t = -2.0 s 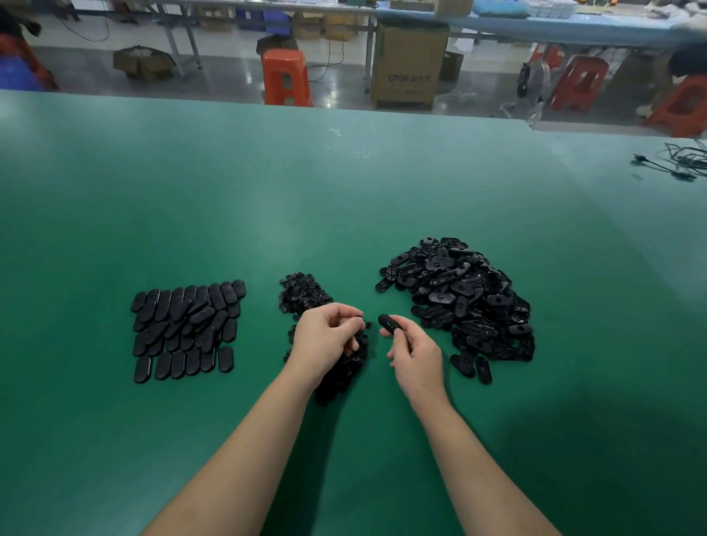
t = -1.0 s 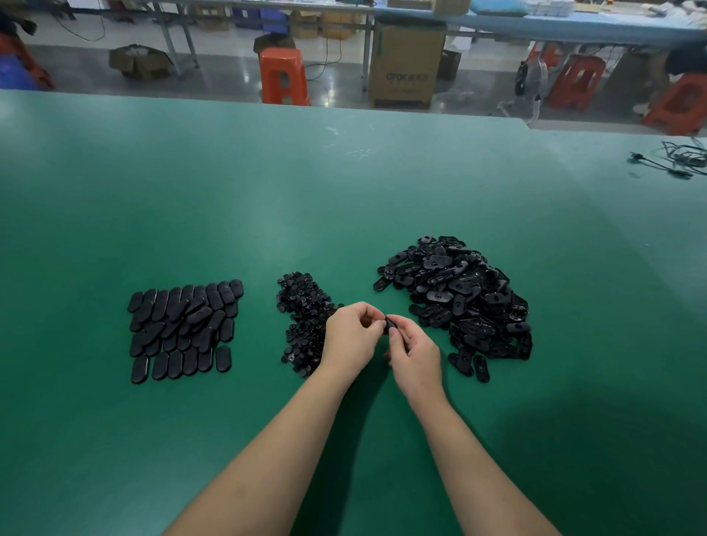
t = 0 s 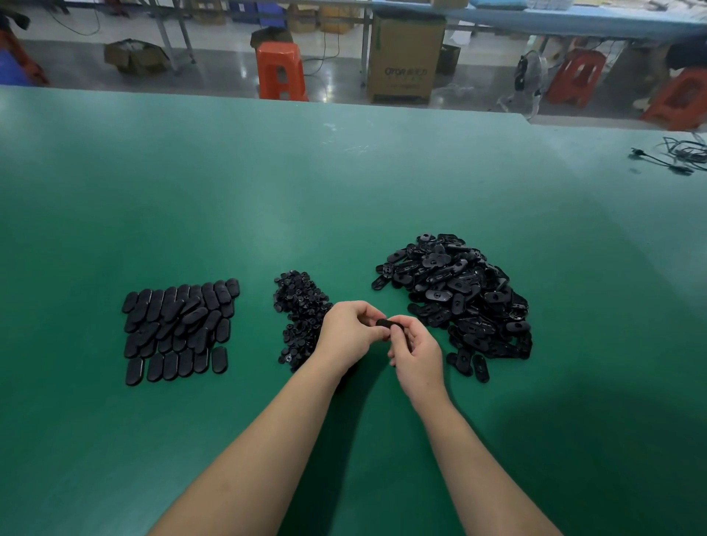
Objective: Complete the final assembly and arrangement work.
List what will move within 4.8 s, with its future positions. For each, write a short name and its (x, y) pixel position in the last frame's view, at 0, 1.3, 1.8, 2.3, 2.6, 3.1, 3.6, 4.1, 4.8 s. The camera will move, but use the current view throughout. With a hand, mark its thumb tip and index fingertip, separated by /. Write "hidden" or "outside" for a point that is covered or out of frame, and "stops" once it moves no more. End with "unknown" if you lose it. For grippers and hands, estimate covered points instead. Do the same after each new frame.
black oval plastic shell: (388, 324) (392, 325) (394, 325) (244, 306) (188, 332) (192, 337) stops
left hand: (390, 331)/(384, 324) (386, 324)/(384, 325) (386, 325)/(390, 312) (242, 315)/(232, 304) (187, 343)/(174, 333) (271, 319)/(275, 310) (266, 326)/(274, 308) (279, 320)/(280, 318) (275, 320)/(279, 311)
right hand: (394, 329)/(387, 325) (393, 328)/(387, 324) (395, 326)/(390, 324) (394, 326)/(385, 325) (393, 328)/(385, 326) (393, 330)/(385, 329) (393, 331)/(383, 331) (393, 329)/(384, 326) (431, 306)/(427, 296)

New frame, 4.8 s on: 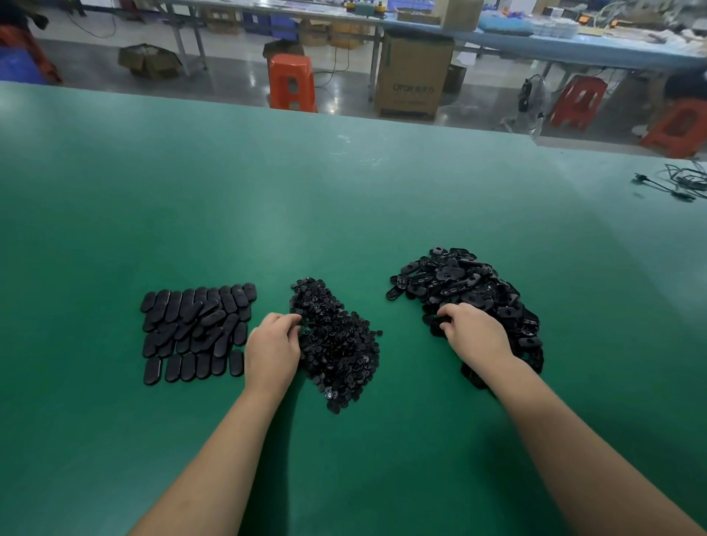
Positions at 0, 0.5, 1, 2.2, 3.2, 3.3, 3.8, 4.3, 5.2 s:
black oval plastic shell: (440, 320) (430, 303) (398, 327) (393, 326) (388, 327) (389, 328) (395, 327) stops
small black plastic insert: hidden hidden hidden (295, 317) (377, 319) (381, 323) (390, 323) hidden hidden
left hand: (291, 325)/(295, 317) (291, 328)/(297, 326) (291, 327)/(296, 322) (288, 322)/(292, 319) (372, 320)/(372, 319) (374, 322)/(378, 323) (382, 323)/(387, 325) (390, 326)/(388, 311) (385, 330)/(386, 332)
right hand: (444, 318)/(440, 308) (435, 306)/(430, 306) (396, 329)/(399, 310) (395, 335)/(394, 325) (399, 331)/(391, 323) (398, 331)/(389, 324) (398, 330)/(391, 324) (402, 333)/(394, 326) (394, 336)/(390, 329)

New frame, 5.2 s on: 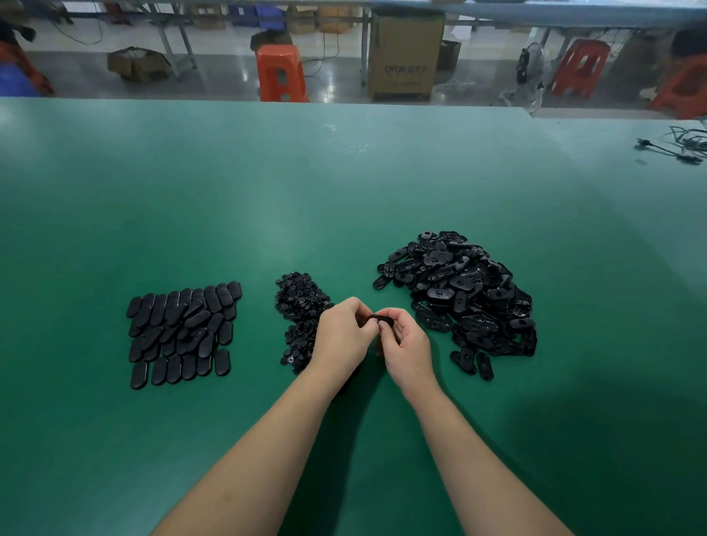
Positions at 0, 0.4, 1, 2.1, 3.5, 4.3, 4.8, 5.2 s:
black oval plastic shell: (381, 320) (377, 320) (215, 298) (200, 305) stops
black oval plastic shell: hidden hidden hidden hidden (434, 313) (389, 306) (387, 305) (385, 311)
left hand: (370, 320)/(370, 322) (366, 323)/(374, 308) (212, 305)/(199, 304) (274, 317)/(274, 308) (276, 316)/(275, 324) (275, 316)/(275, 322) stops
right hand: (380, 325)/(375, 319) (380, 324)/(377, 320) (379, 321)/(372, 320) (379, 323)/(371, 323) (430, 320)/(434, 315) (387, 313)/(384, 301) (387, 311)/(385, 304) (384, 311)/(380, 316)

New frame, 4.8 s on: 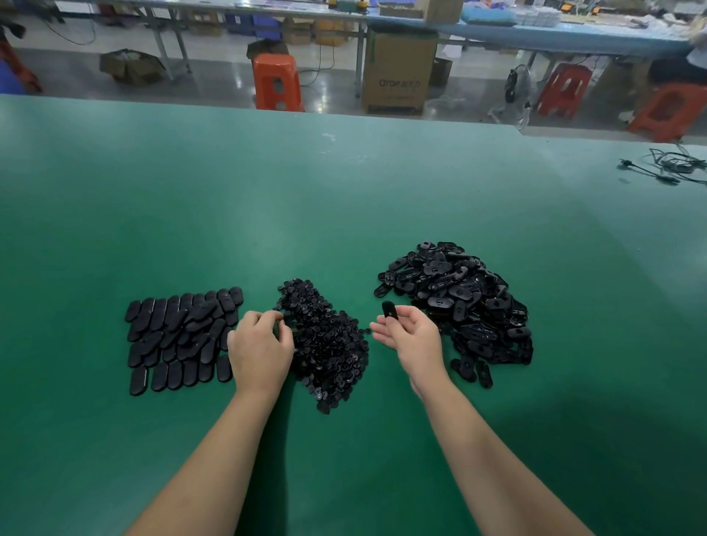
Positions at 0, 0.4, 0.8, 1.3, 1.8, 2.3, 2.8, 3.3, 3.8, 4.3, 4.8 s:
black oval plastic shell: (390, 313) (387, 319) (382, 325) (387, 326) (394, 325) (382, 326) (382, 322) (385, 324) stops
small black plastic insert: hidden hidden hidden (286, 314) (329, 301) (349, 302) (373, 317) (378, 321) (382, 320) hidden hidden
left hand: (278, 326)/(278, 320) (279, 325)/(278, 325) (279, 324)/(277, 324) (282, 317)/(282, 320) (321, 304)/(327, 298) (347, 308)/(350, 303) (366, 316)/(378, 311) (371, 322)/(378, 322) (375, 318)/(380, 319) (384, 327)/(380, 326) (380, 326)/(380, 328)
right hand: (390, 319)/(388, 312) (386, 319)/(382, 324) (378, 331)/(382, 317) (385, 326)/(388, 313) (403, 322)/(388, 329) (390, 324)/(380, 324) (391, 328)/(382, 318) (389, 329)/(380, 322) (388, 329)/(379, 319) (391, 326)/(383, 323) (392, 327)/(383, 324)

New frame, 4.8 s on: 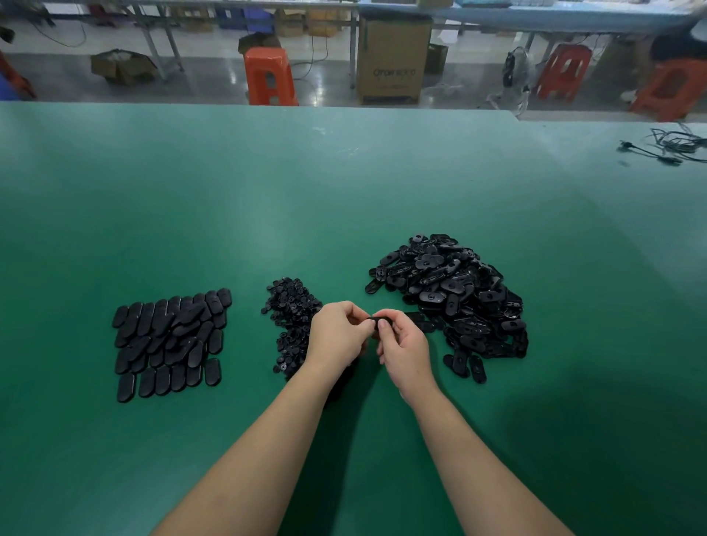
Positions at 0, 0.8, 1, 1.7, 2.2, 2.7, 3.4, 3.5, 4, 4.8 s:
black oval plastic shell: (378, 320) (379, 324) (379, 322) (171, 325) stops
black oval plastic shell: hidden hidden hidden hidden hidden (413, 317) (413, 317) (413, 317) (407, 317) (374, 321)
left hand: (369, 323)/(369, 326) (367, 326)/(369, 323) (370, 322)/(373, 310) (175, 323)/(163, 319) (257, 315)/(259, 309) (260, 323)/(263, 328) (262, 324)/(261, 328) (263, 323)/(262, 330) (273, 325)/(269, 330) (268, 320)/(272, 317)
right hand: (382, 323)/(373, 321) (380, 323)/(374, 319) (380, 321)/(376, 318) (376, 322)/(369, 322) (376, 323)/(368, 323) (374, 325)/(367, 326) (431, 322)/(433, 312) (427, 323)/(430, 317) (405, 322)/(413, 324) (381, 328)/(378, 314)

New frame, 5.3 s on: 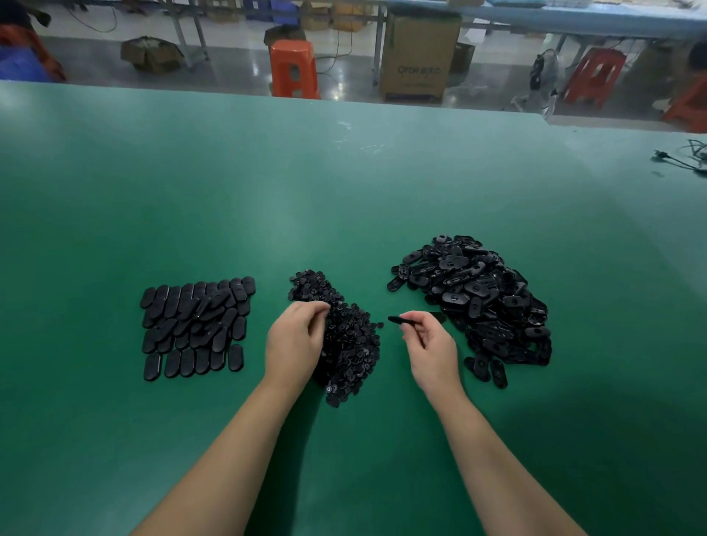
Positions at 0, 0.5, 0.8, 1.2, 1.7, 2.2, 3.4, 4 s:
black oval plastic shell: (402, 320) (401, 320) (404, 319) (407, 320) (405, 319) (410, 322) (346, 297) (181, 304)
small black plastic insert: (329, 308) (389, 314) (396, 314) (402, 318) hidden hidden hidden hidden
left hand: (321, 313)/(326, 306) (383, 317)/(389, 316) (390, 315)/(394, 312) (396, 319)/(402, 321) (404, 319)/(398, 317) (402, 323)/(400, 326) (344, 304)/(340, 291) (192, 299)/(179, 293)

